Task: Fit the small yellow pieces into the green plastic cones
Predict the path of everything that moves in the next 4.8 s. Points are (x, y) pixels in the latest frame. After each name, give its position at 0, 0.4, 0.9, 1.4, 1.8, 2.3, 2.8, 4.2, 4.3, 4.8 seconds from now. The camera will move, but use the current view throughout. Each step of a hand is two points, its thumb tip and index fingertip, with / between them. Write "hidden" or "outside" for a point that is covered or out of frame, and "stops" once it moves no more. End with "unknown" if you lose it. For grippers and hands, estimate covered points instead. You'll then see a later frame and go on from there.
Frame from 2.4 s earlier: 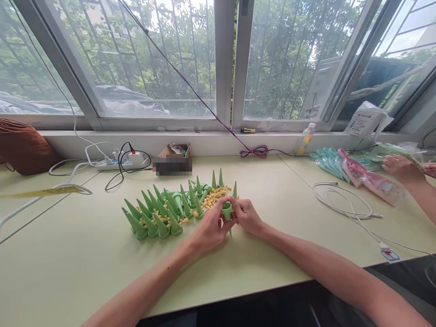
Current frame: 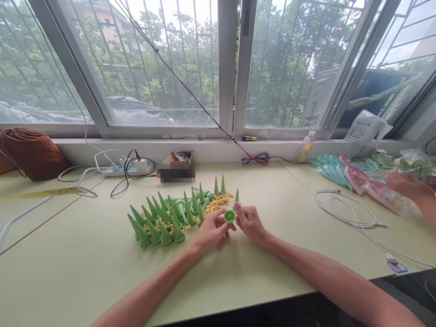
left hand: (238, 222)/(235, 221) (233, 213)/(234, 218) (231, 212)/(232, 215) (229, 215)/(229, 208) (230, 217)/(229, 206) (232, 219)/(233, 210) (229, 215)/(236, 225) (240, 228)/(228, 211) stops

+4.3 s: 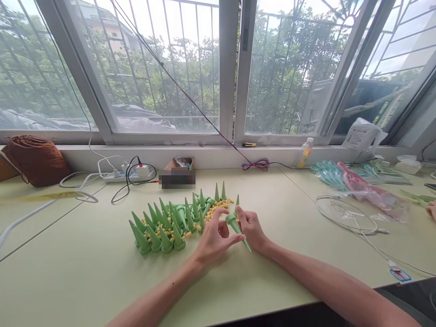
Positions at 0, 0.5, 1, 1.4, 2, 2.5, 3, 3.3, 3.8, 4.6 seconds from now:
green plastic cone: (236, 228) (236, 227) (233, 227) (231, 226) (232, 221) (233, 221) (234, 220) (233, 224) (232, 221) (232, 216)
left hand: (241, 235)/(230, 216) (242, 236)/(232, 216) (240, 235)/(233, 218) (238, 232)/(232, 217) (234, 229)/(232, 213) (233, 226)/(232, 216) (228, 211)/(230, 218) (231, 214)/(232, 223) (235, 229)/(231, 212) (237, 227)/(234, 228)

